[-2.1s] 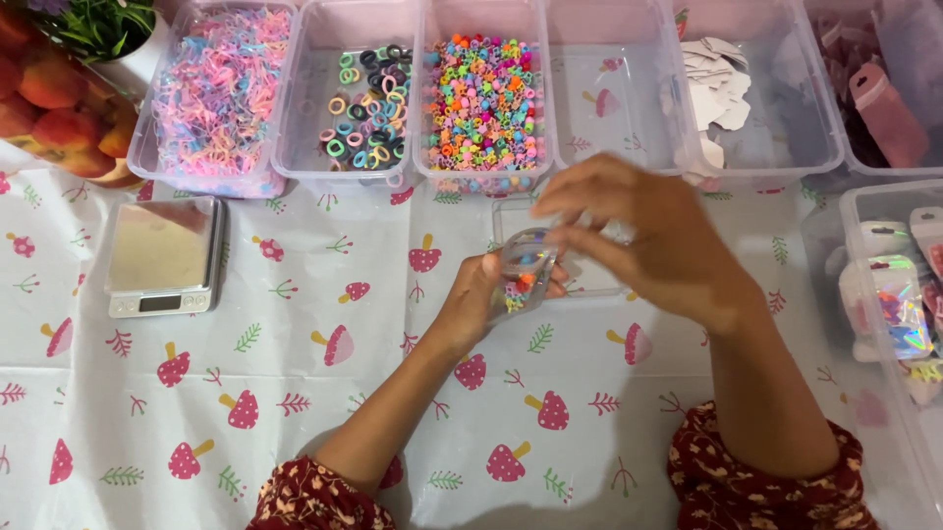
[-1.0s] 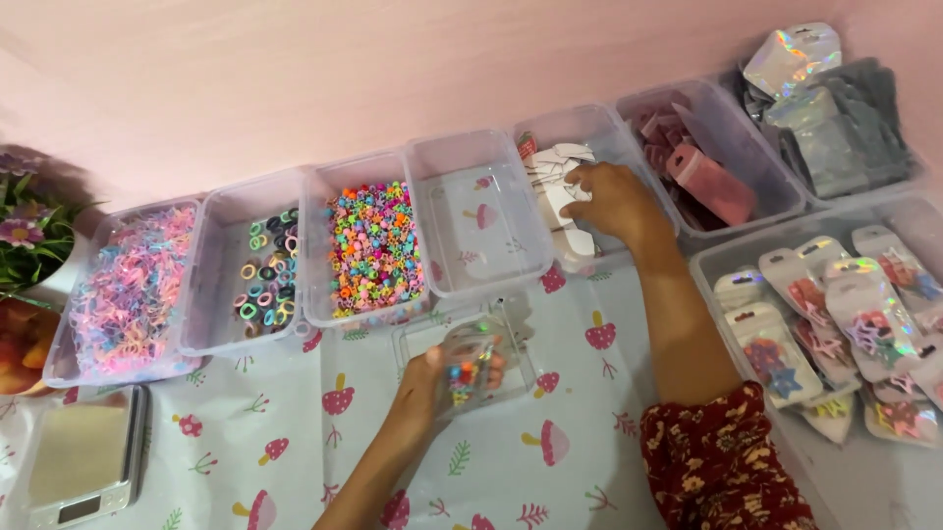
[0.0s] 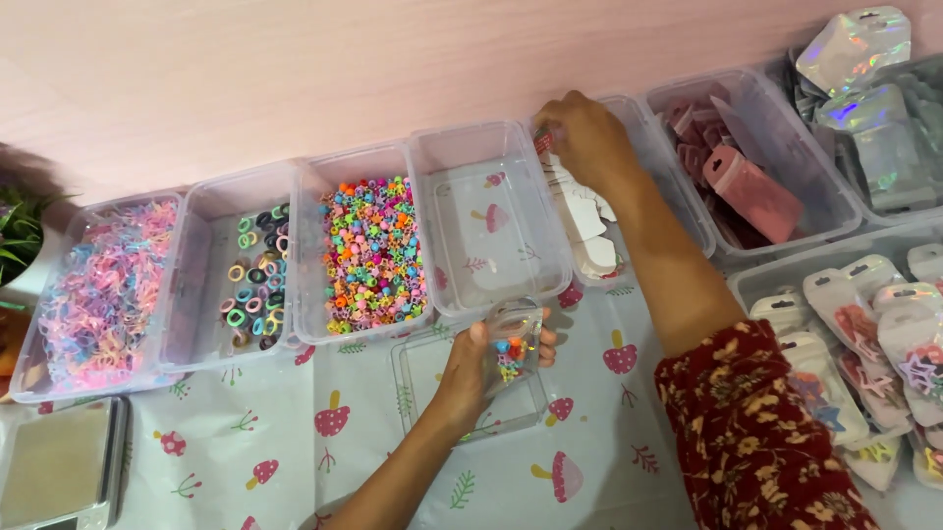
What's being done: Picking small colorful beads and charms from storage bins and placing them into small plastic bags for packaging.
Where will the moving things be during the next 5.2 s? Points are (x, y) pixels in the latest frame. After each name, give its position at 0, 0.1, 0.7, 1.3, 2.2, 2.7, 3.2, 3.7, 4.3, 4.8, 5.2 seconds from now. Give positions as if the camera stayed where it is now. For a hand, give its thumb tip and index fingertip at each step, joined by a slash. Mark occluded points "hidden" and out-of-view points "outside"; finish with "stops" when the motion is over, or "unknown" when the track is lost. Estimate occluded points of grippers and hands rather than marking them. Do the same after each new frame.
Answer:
holographic pouch with bright beads: (511, 347) (510, 350) (512, 348) (519, 364) (484, 391) (487, 378) (508, 396) (527, 352) (667, 293) outside outside
red flower-shaped sticker: (544, 143) (543, 145) (540, 197) (529, 355) (443, 472) hidden hidden hidden hidden hidden hidden
left hand: (478, 325)/(547, 314) (475, 329)/(546, 315) (480, 329)/(549, 319) (463, 352)/(562, 336) (446, 372)/(505, 338) (500, 394)/(502, 362) (497, 406)/(504, 390) (452, 363)/(460, 314) (485, 360)/(471, 310) stops
right hand: (564, 140)/(539, 134) (581, 143)/(542, 137) (596, 135)/(581, 128) (552, 298)/(546, 270) (496, 413)/(479, 399) (508, 395)/(487, 395) (517, 413)/(512, 352) (540, 360)/(519, 323) (730, 301)/(702, 261) outside outside

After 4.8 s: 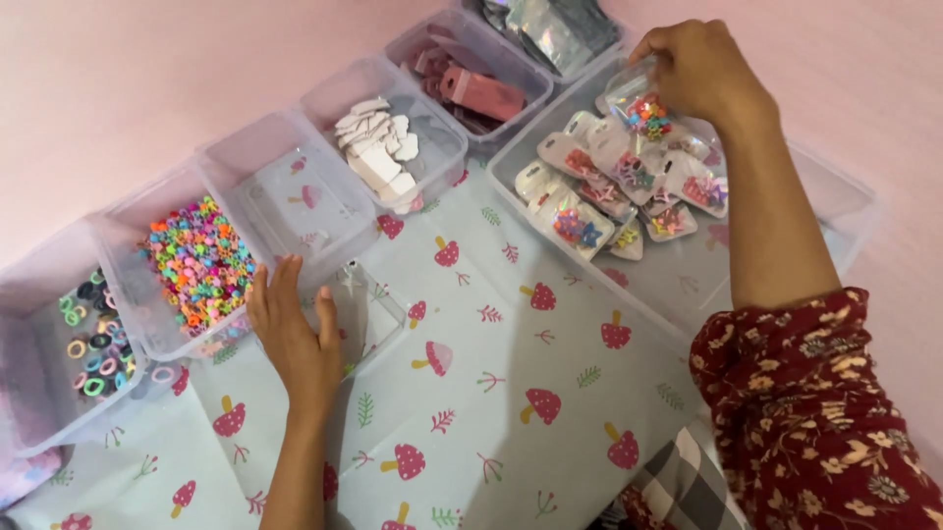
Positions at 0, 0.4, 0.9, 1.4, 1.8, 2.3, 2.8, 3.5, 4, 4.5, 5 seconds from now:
holographic zip pouch: hidden (546, 31) (546, 31) (542, 13) outside (282, 213) (281, 249) (271, 303) (288, 281) (314, 281) (283, 270)
left hand: (318, 291)/(298, 261) (323, 293)/(301, 264) (328, 296)/(303, 267) (325, 293)/(298, 269) (390, 228)/(387, 196) (268, 251)/(232, 213) (252, 260)/(220, 217) (246, 272)/(230, 201) (218, 278)/(197, 216) (289, 276)/(298, 271) (261, 276)/(271, 274)
right hand: (674, 71)/(633, 68) (616, 49)/(591, 49) (576, 49)/(567, 35) (573, 10)/(555, 4) outside (299, 232)/(285, 194) (334, 211)/(280, 239) (306, 255)/(246, 234) (326, 232)/(324, 235) (317, 230)/(318, 240) (321, 290)/(287, 268)

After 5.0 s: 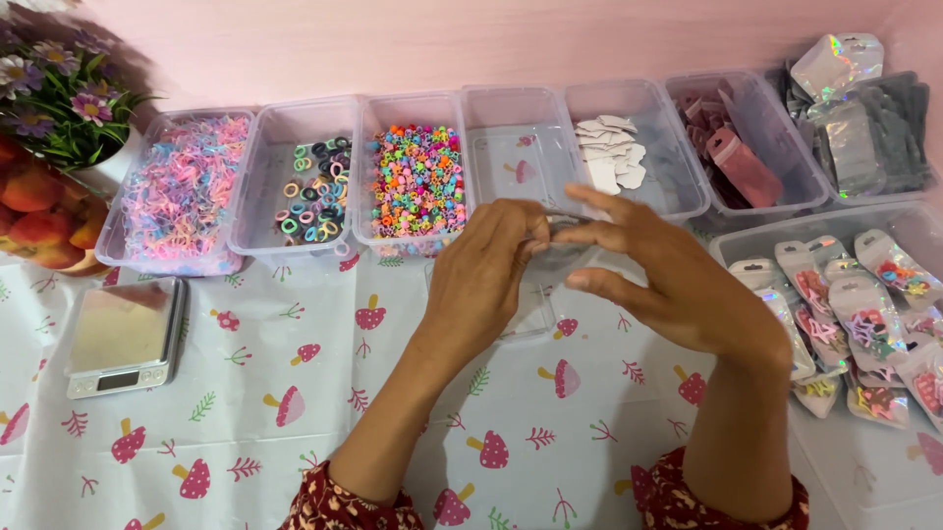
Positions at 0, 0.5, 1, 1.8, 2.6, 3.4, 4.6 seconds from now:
holographic zip pouch: (557, 247) (541, 262) (543, 253) (427, 242) (451, 305) (388, 273) (401, 279)
yellow and green beads: (482, 336) (482, 336) (482, 336) (482, 336) (498, 259) (389, 282) (401, 296)
left hand: (528, 239)/(539, 243) (518, 232)/(573, 252) (532, 259)/(559, 223) (426, 245)/(449, 200) (434, 294)/(472, 267) (357, 262)/(407, 235) (369, 259)/(425, 242)
right hand: (575, 283)/(548, 243) (567, 251)/(556, 258) (539, 275)/(524, 268) (489, 301)/(471, 291) (504, 266)/(490, 258) (446, 344)/(440, 338) (497, 262)/(485, 244)

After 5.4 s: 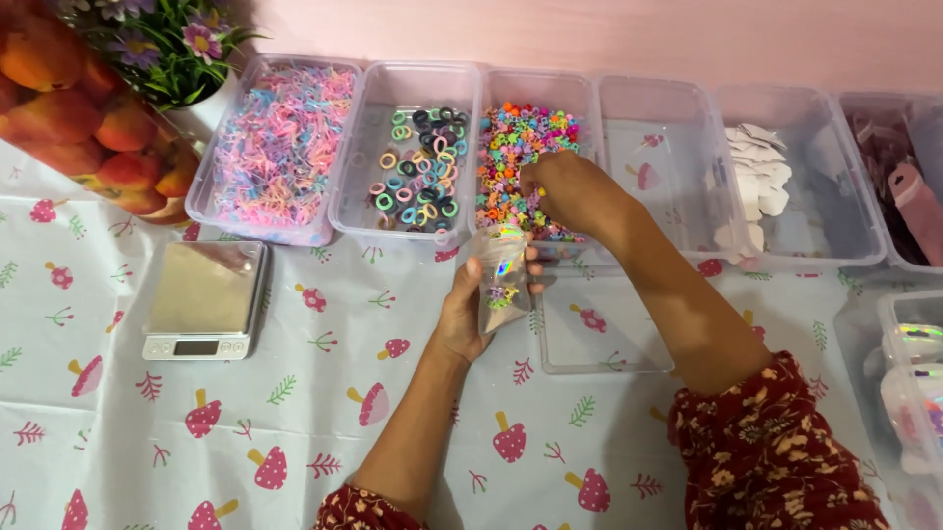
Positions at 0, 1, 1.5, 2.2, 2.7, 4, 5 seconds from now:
holographic zip pouch: (502, 278) (518, 289) (560, 313) (564, 311) (550, 302) (526, 289) (596, 343)
yellow and green beads: (501, 299) (521, 312) (563, 340) (567, 338) (552, 327) (529, 315) (591, 370)
small blue bead: hidden (591, 311) (591, 311) (591, 311) (591, 311) (591, 311) (639, 316)
left hand: (473, 256)/(527, 241) (496, 272)/(544, 256) (527, 289)/(596, 276) (533, 290)/(594, 274) (525, 279)/(571, 258) (495, 263)/(551, 254) (589, 342)/(626, 312)
right hand: (551, 204)/(530, 199) (638, 300)/(630, 286) (671, 299)/(667, 295) (645, 295)/(631, 280) (630, 320)/(620, 316) (625, 314)/(616, 290) (640, 320)/(623, 305)

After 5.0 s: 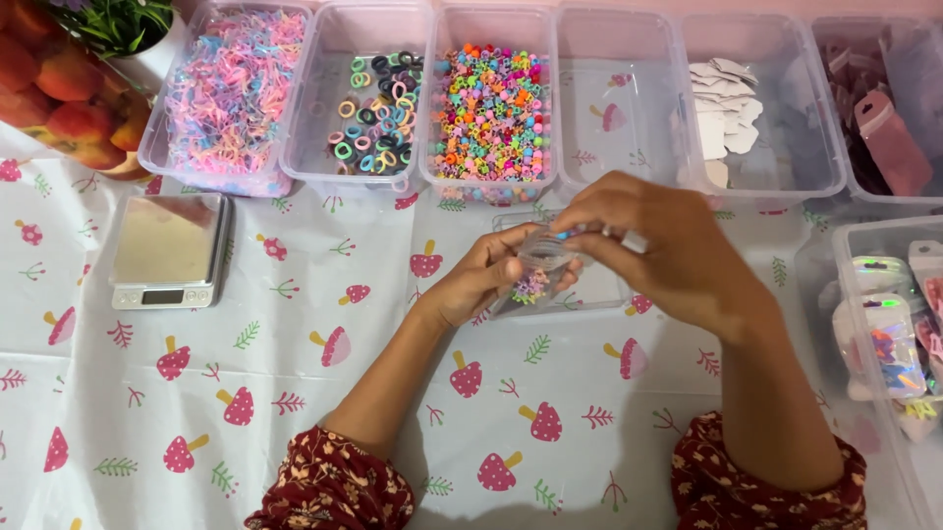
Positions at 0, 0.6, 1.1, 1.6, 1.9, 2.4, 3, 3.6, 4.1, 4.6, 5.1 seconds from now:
holographic zip pouch: (533, 271) (450, 217) (466, 224) (460, 222) (468, 224) (462, 219) (535, 266) (547, 277) (553, 295) (618, 272) (643, 229)
yellow and green beads: (523, 294) (452, 240) (463, 253) (458, 249) (464, 253) (461, 248) hidden hidden hidden hidden hidden
small blue bead: (561, 236) (443, 224) (457, 232) (450, 229) (459, 233) (453, 226) (526, 278) hidden hidden hidden hidden
small pale pink bead: (528, 259) (528, 259) (528, 259) (539, 263) (546, 265) (552, 257) (563, 242) hidden hidden hidden hidden
small yellow-orange bead: hidden (507, 246) (507, 246) (514, 261) (527, 305) hidden hidden hidden hidden hidden hidden
left hand: (520, 267)/(568, 243) (414, 197)/(471, 178) (437, 210)/(485, 187) (427, 202)/(480, 186) (438, 206)/(488, 183) (429, 203)/(484, 184) (518, 264)/(563, 234) (530, 271)/(570, 236) (540, 283)/(567, 265) (620, 274)/(648, 245) (643, 217)/(669, 202)
right hand: (571, 243)/(554, 230) (548, 235)/(537, 228) (541, 249)/(531, 245) (514, 271)/(507, 254) (550, 274)/(542, 275) (517, 258)/(510, 256) (588, 236)/(579, 232) (576, 264)/(541, 260) (584, 293)/(586, 299) (748, 147)/(746, 139) (707, 95)/(705, 80)

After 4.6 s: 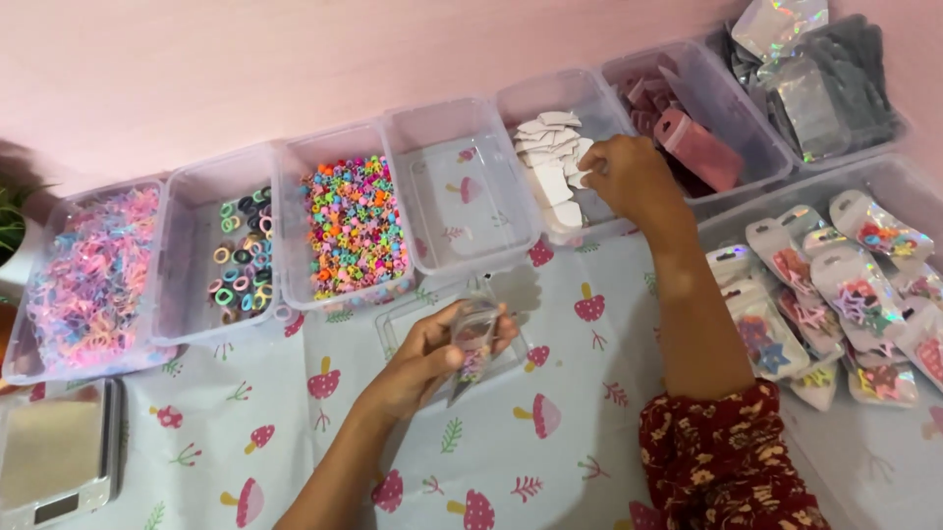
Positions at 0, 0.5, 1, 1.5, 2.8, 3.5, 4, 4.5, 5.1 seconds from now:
holographic zip pouch: (471, 346) (497, 291) (498, 293) (498, 293) (403, 378) (424, 340) (439, 330) (416, 321) (405, 329)
pale pink printed card: hidden hidden (545, 141) (547, 150) (409, 347) (425, 321) (439, 321) (407, 300) (409, 319)
small yellow-orange bead: hidden hidden hidden hidden hidden hidden (486, 329) (445, 323) (440, 331)
left hand: (461, 354)/(502, 306) (483, 285)/(521, 255) (484, 290)/(522, 257) (485, 289)/(523, 257) (348, 367)/(466, 326) (391, 372)/(448, 307) (451, 364)/(436, 301) (390, 314)/(410, 285) (364, 321)/(402, 328)
right hand: (589, 178)/(585, 171) (545, 142)/(539, 129) (564, 120)/(554, 126) (571, 137)/(565, 136) (449, 315)/(434, 324) (440, 312)/(459, 297) (470, 293)/(467, 300) (427, 289)/(411, 273) (432, 314)/(423, 305)

